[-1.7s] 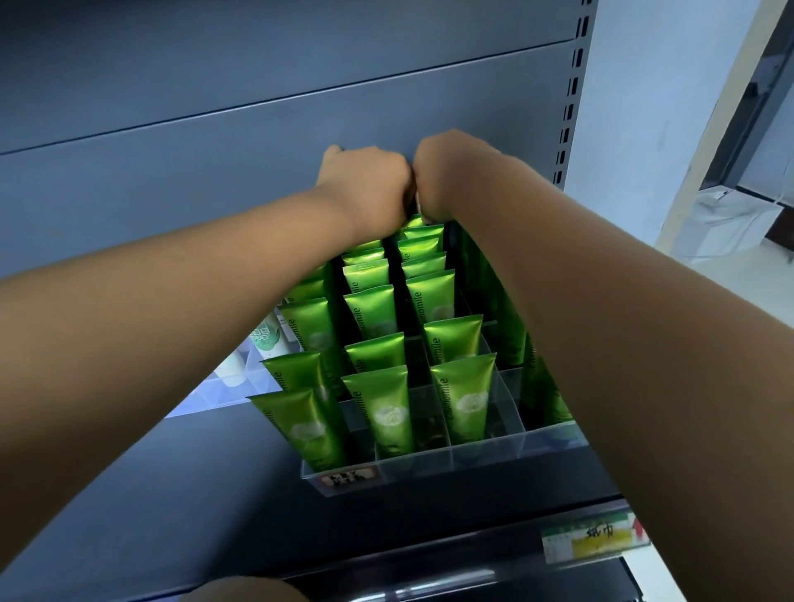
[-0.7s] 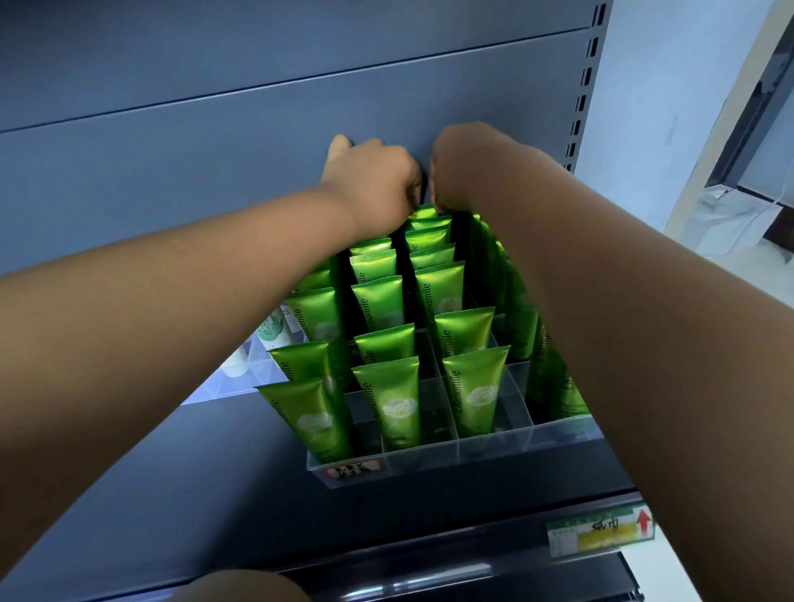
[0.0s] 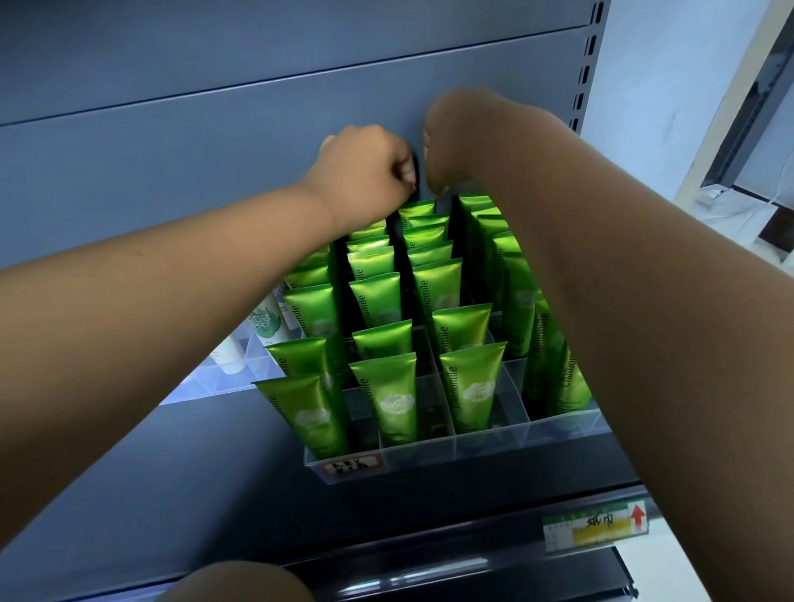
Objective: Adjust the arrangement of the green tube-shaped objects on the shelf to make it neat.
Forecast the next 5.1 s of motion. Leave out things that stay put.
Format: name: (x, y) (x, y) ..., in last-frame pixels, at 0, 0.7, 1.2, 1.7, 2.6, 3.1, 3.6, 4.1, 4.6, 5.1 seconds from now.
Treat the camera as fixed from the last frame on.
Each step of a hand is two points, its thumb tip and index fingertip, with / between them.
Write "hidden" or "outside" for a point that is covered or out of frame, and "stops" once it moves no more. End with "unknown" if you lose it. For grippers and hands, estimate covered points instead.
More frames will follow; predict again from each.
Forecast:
green cosmetic tube: (571, 382) (571, 382) (571, 382) (571, 382) (571, 382) (571, 382) (571, 382) (593, 371) stops
left hand: (407, 185)/(410, 190) (402, 215)/(406, 221) (400, 220)/(410, 221) (396, 214)/(411, 217) (381, 160)/(350, 169) (518, 222)/(461, 214) (572, 310)/(571, 281) (555, 288)/(562, 272) (552, 288)/(566, 279) (576, 285)/(570, 280)
right hand: (435, 196)/(439, 179) (439, 211)/(444, 182) (434, 219)/(444, 186) (438, 215)/(450, 191) (400, 174)/(435, 182) (537, 225)/(532, 213) (630, 271)/(590, 273) (635, 327)/(602, 321) (628, 322)/(599, 317) (625, 320)/(594, 307)

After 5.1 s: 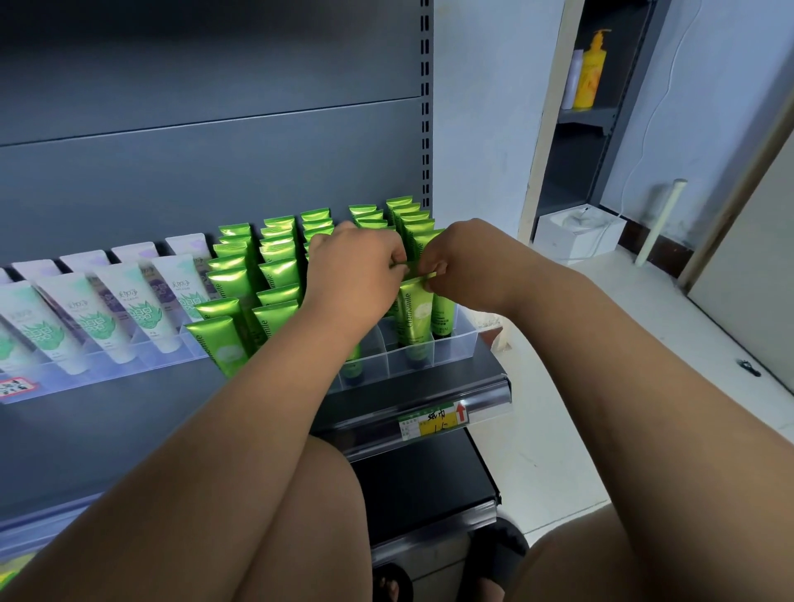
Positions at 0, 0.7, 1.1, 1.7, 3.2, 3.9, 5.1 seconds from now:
left hand: (402, 258)/(400, 256) (387, 259)/(397, 255) (390, 258)/(398, 255) (388, 257)/(389, 248) (366, 247)/(383, 248) (378, 250)/(393, 252) (365, 230)/(371, 226)
right hand: (427, 277)/(414, 272) (430, 272)/(427, 280) (433, 270)/(422, 277) (432, 268)/(421, 278) (404, 234)/(403, 243) (419, 232)/(421, 242) (398, 215)/(402, 228)

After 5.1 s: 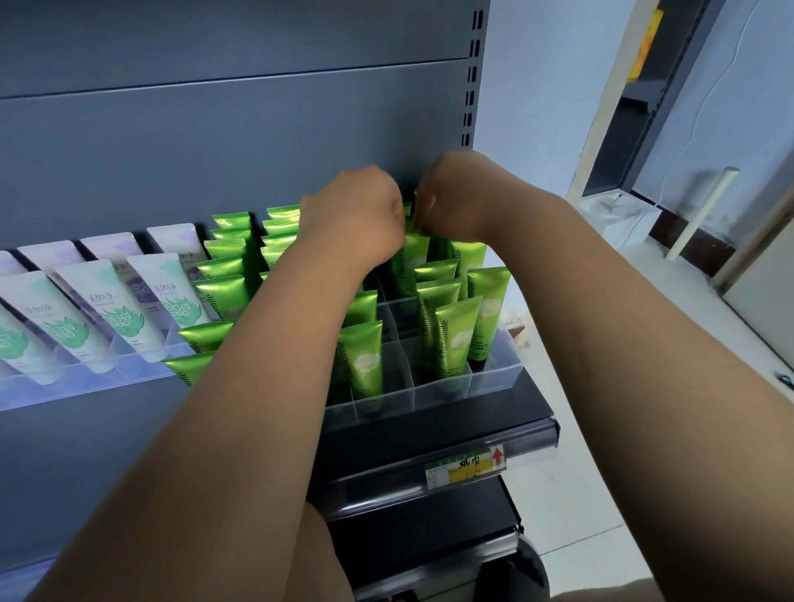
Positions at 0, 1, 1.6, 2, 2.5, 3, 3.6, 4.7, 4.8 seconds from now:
left hand: (392, 229)/(399, 225) (401, 223)/(406, 226) (380, 193)/(390, 198) (379, 209)/(385, 212) (380, 205)/(389, 208) (387, 205)/(400, 210) (397, 216)/(409, 221) (406, 236)/(400, 237) (407, 237)/(400, 239)
right hand: (433, 213)/(437, 229) (446, 211)/(445, 226) (427, 195)/(430, 201) (415, 201)/(416, 205) (433, 193)/(423, 200) (437, 191)/(429, 197) (439, 212)/(444, 219) (436, 219)/(429, 224) (435, 221)/(429, 224)

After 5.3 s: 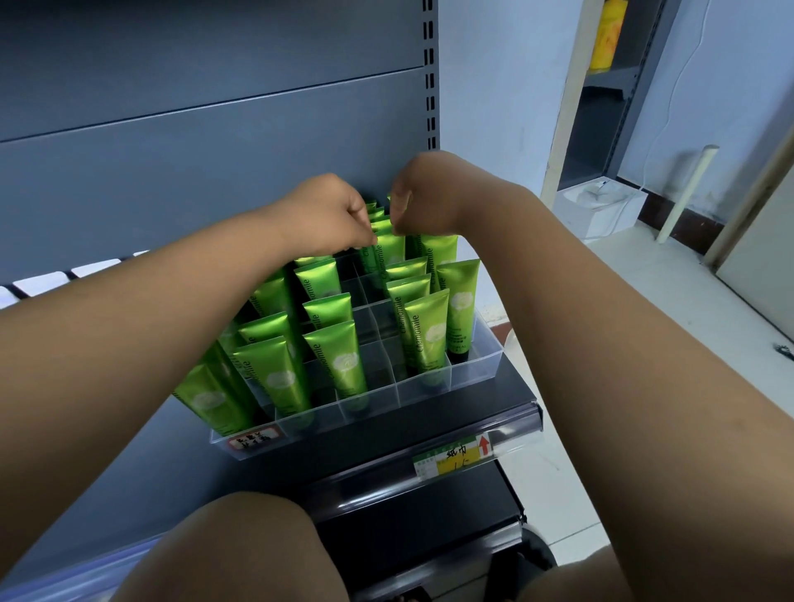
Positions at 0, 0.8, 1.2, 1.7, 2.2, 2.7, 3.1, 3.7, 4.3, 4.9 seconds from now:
left hand: (370, 240)/(368, 241) (350, 221)/(357, 218) (350, 219)/(359, 221) (358, 218)/(363, 219) (358, 215)/(364, 209) (350, 199)/(364, 196) (356, 199)/(365, 200) (375, 181)/(367, 187) (436, 202)/(430, 211) (445, 267)/(443, 273)
right hand: (398, 224)/(399, 223) (377, 187)/(380, 191) (407, 184)/(405, 187) (395, 194)/(393, 200) (390, 193)/(388, 197) (395, 189)/(402, 198) (393, 192)/(401, 202) (389, 187)/(399, 196) (465, 211)/(444, 208) (483, 253)/(467, 241)

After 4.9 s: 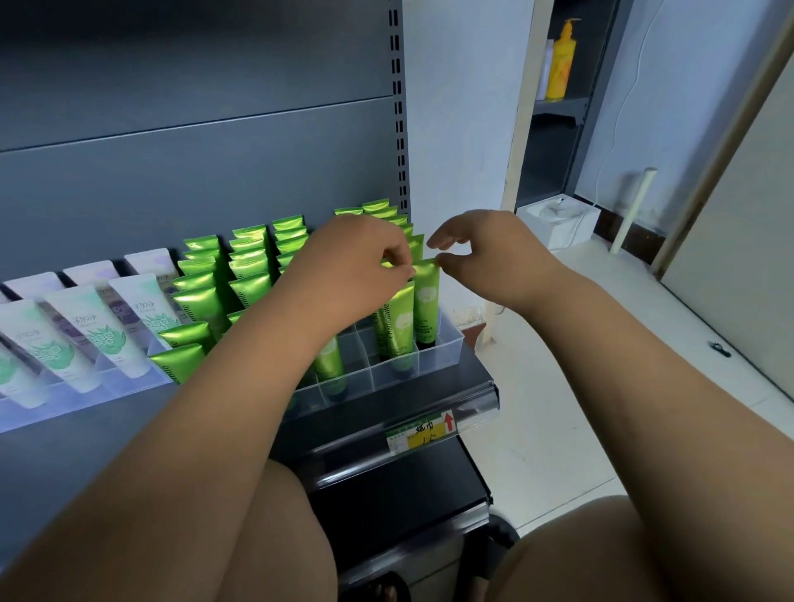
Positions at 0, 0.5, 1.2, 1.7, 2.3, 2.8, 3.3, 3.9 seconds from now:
left hand: (410, 262)/(409, 267) (386, 288)/(399, 291) (388, 285)/(391, 293) (402, 240)/(404, 246) (409, 250)/(423, 257) (411, 260)/(426, 268) (424, 257)/(425, 266) (395, 213)/(405, 218)
right hand: (443, 253)/(430, 243) (419, 277)/(407, 279) (412, 272)/(406, 278) (446, 256)/(433, 252) (447, 256)/(443, 267) (445, 261)/(438, 266) (451, 266)/(438, 266) (440, 267)/(429, 262)

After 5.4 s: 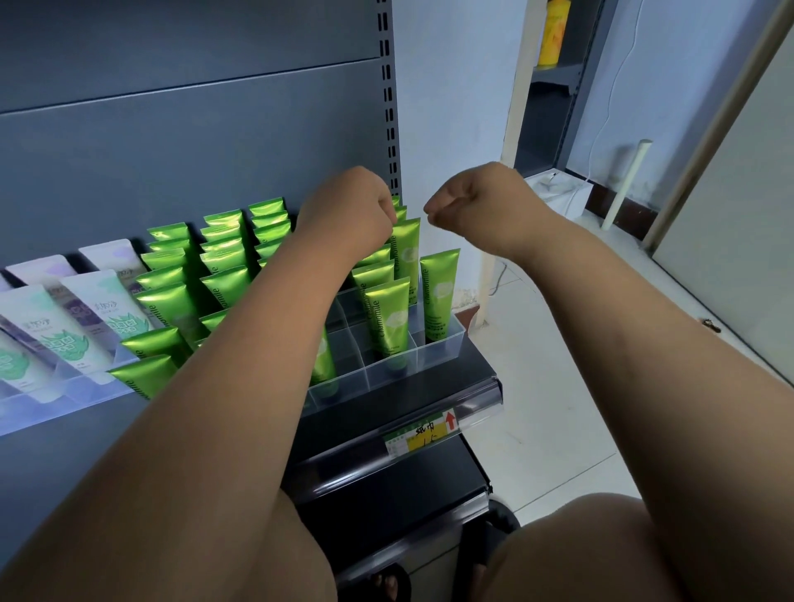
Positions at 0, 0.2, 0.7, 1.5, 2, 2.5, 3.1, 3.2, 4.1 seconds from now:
left hand: (374, 222)/(395, 225) (380, 223)/(397, 224) (391, 227)/(400, 227) (365, 205)/(380, 207) (374, 206)/(387, 209) (368, 184)/(368, 183) (366, 200)/(371, 194) (373, 201)/(377, 191) (390, 209)/(393, 204)
right hand: (434, 210)/(428, 210) (422, 223)/(421, 224) (421, 224)/(419, 224) (406, 206)/(415, 204) (409, 204)/(408, 204) (403, 194)/(410, 196) (398, 191)/(396, 193) (401, 188)/(399, 191) (414, 206)/(411, 207)

